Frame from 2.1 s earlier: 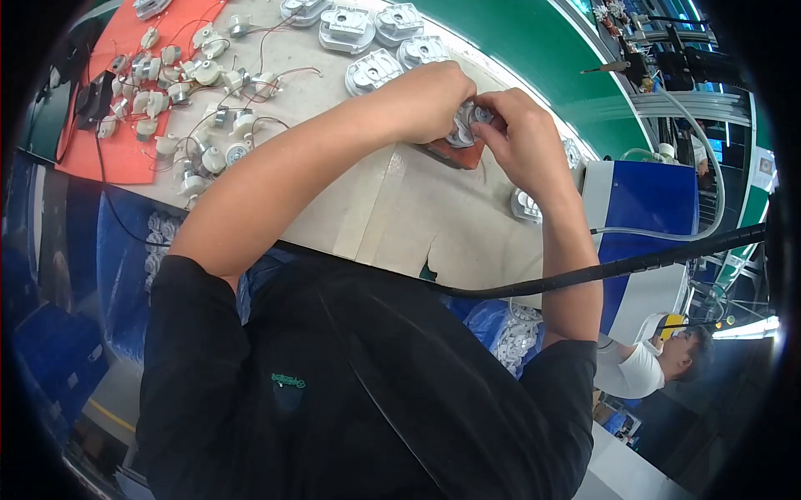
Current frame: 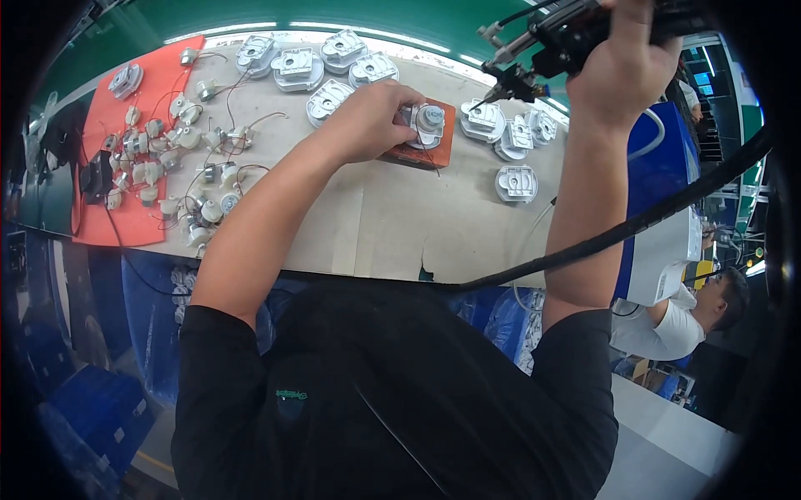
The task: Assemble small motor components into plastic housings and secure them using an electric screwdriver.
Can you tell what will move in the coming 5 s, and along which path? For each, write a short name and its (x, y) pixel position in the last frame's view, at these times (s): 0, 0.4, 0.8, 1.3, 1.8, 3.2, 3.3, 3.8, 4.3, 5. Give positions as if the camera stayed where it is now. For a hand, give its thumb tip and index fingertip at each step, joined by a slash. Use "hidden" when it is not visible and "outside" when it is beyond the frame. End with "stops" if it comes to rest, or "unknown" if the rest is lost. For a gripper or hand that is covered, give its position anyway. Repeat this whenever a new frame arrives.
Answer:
black electric screwdriver: (586, 34) (557, 53) (546, 53) (576, 54) (537, 25) hidden hidden hidden hidden hidden
white plastic housing with motor: (423, 127) (427, 129) (426, 129) (428, 129) (437, 124) (447, 105) (389, 111) (203, 354) (202, 353) hidden
left hand: (412, 134)/(422, 108) (413, 134)/(424, 107) (411, 135)/(422, 106) (413, 133)/(424, 106) (422, 132)/(430, 103) (428, 142)/(416, 114) (383, 157)/(367, 124) (210, 360)/(200, 357) (203, 360)/(197, 357) (194, 358)/(193, 361)

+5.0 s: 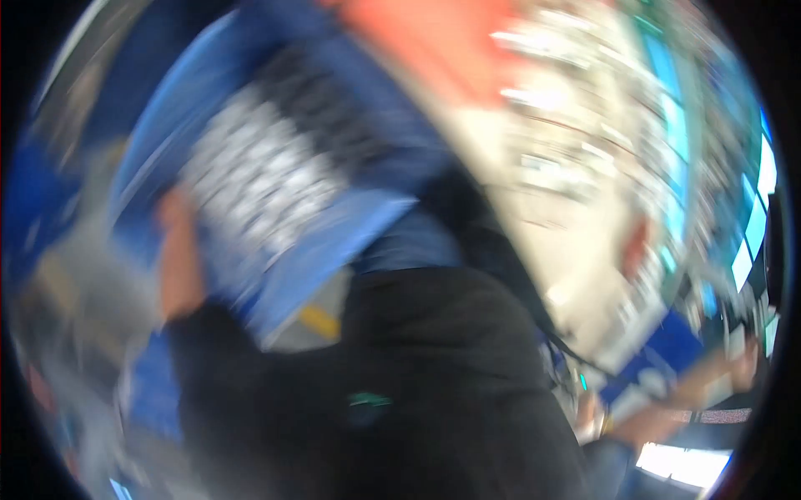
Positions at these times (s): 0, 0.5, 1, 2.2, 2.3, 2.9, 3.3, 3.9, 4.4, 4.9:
white plastic housing: (672, 353) (672, 353) (706, 251) (671, 276) (670, 277) (661, 267) (653, 252) stops
small motor with wires: (598, 198) (598, 198) (598, 198) (583, 191) (584, 192) (722, 253) (666, 259) (662, 253) (659, 248) (656, 245)
left hand: (177, 197)/(172, 198) (160, 172)/(145, 173) (266, 17)/outside (546, 190)/(562, 160) (546, 190)/(561, 161) (720, 234)/(717, 205) (669, 253)/(667, 222) (656, 252)/(658, 218) (657, 237)/(663, 234) (652, 240)/(658, 235)
right hand: (724, 248)/(728, 244) (673, 263)/(681, 270) (669, 211)/(680, 218) (629, 265)/(654, 227) (629, 265)/(654, 227) (636, 266)/(669, 235) (649, 275)/(675, 262) (655, 277)/(675, 266) (693, 321)/(704, 313) unknown

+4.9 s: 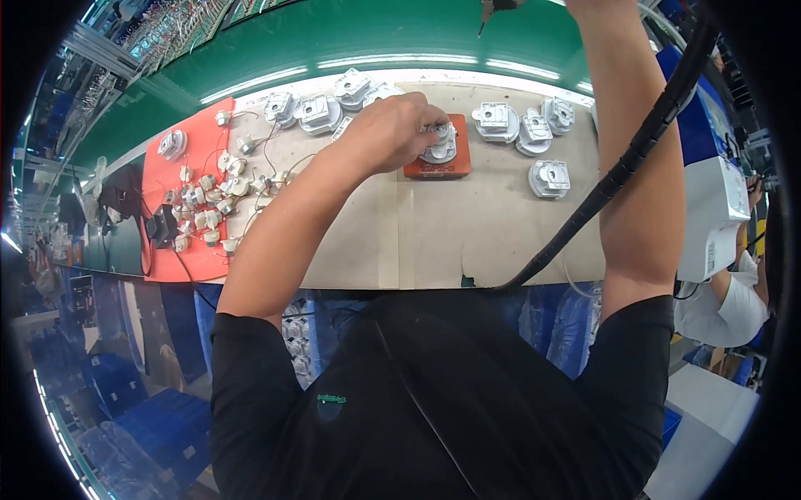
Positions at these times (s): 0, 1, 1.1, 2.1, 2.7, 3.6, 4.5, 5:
black electric screwdriver: hidden (531, 45) (529, 45) (556, 31) (565, 23) (559, 26) (520, 49) (506, 56)
left hand: (430, 136)/(441, 119) (442, 134)/(449, 117) (442, 134)/(449, 117) (453, 137)/(447, 104) (467, 136)/(455, 127) (475, 148)/(462, 133) (440, 132)/(444, 116) (438, 131)/(444, 114)

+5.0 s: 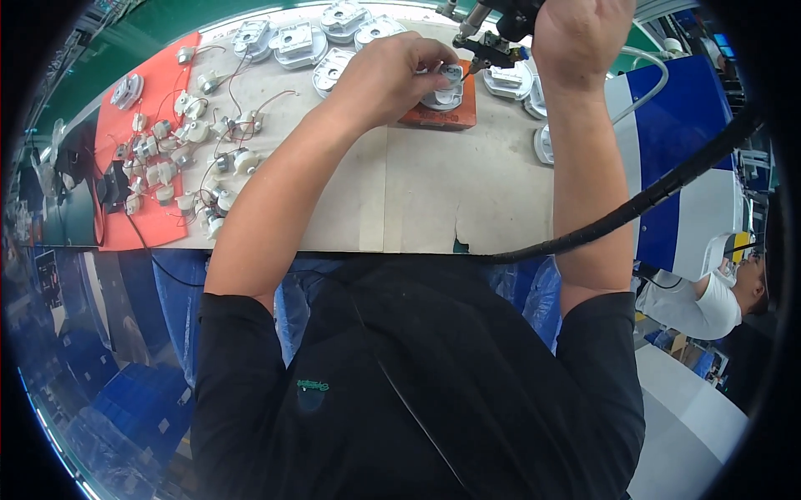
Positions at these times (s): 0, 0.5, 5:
black electric screwdriver: (526, 12) outside hidden
left hand: (441, 77)/(449, 59) (430, 96)/(439, 64) (253, 340)/(251, 338)

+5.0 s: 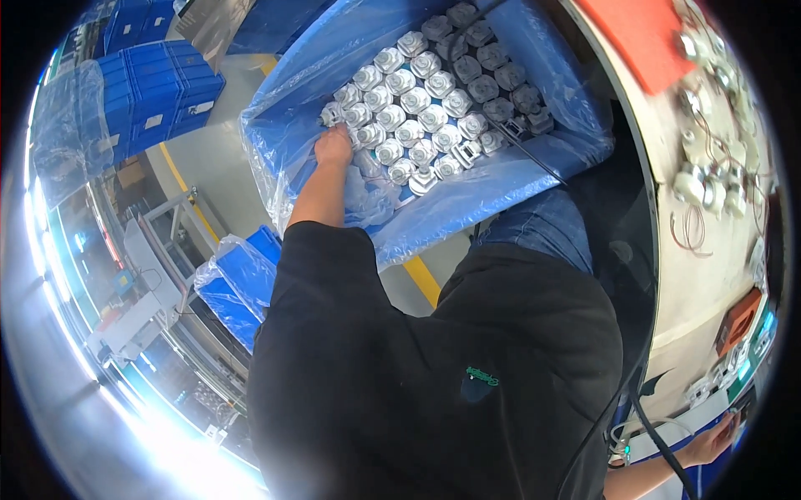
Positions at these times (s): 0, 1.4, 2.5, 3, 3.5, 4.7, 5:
left hand: (344, 135)/(341, 130) (356, 140)/(349, 128) (334, 128)/(324, 121) (331, 120)/(328, 117) (327, 110)/(323, 107) (349, 120)/(340, 118) outside

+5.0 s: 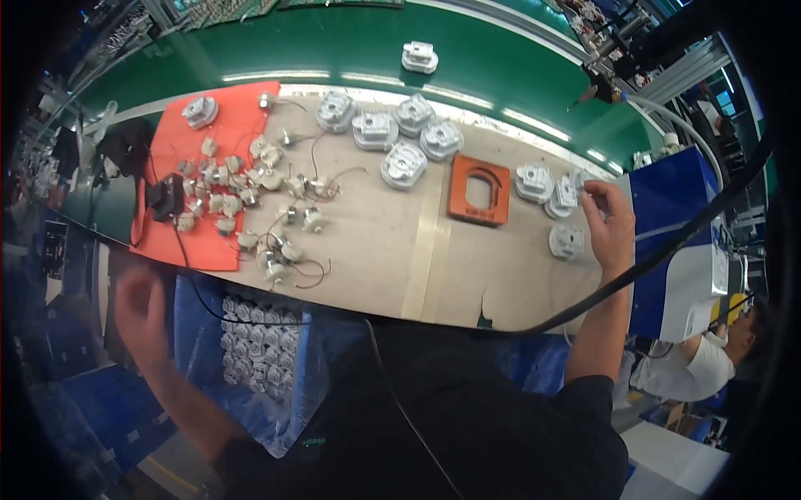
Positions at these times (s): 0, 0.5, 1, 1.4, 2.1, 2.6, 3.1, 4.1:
white plastic housing: (419, 57) (401, 56) (491, 180) stops
left hand: (158, 286)/(150, 274) (387, 69)/(416, 42) (491, 192)/(479, 148) (502, 190)/(476, 158) (490, 185)/(454, 164) (313, 209)/(304, 210) (288, 225)/(282, 215) (253, 225)/(251, 213)
right hand: (593, 193)/(597, 182) (598, 225)/(604, 209) (574, 222)/(584, 206) (571, 238)/(581, 220) (577, 230)/(582, 216) (508, 145)/(508, 137) (559, 115)/(560, 113) (748, 229)/(752, 223)

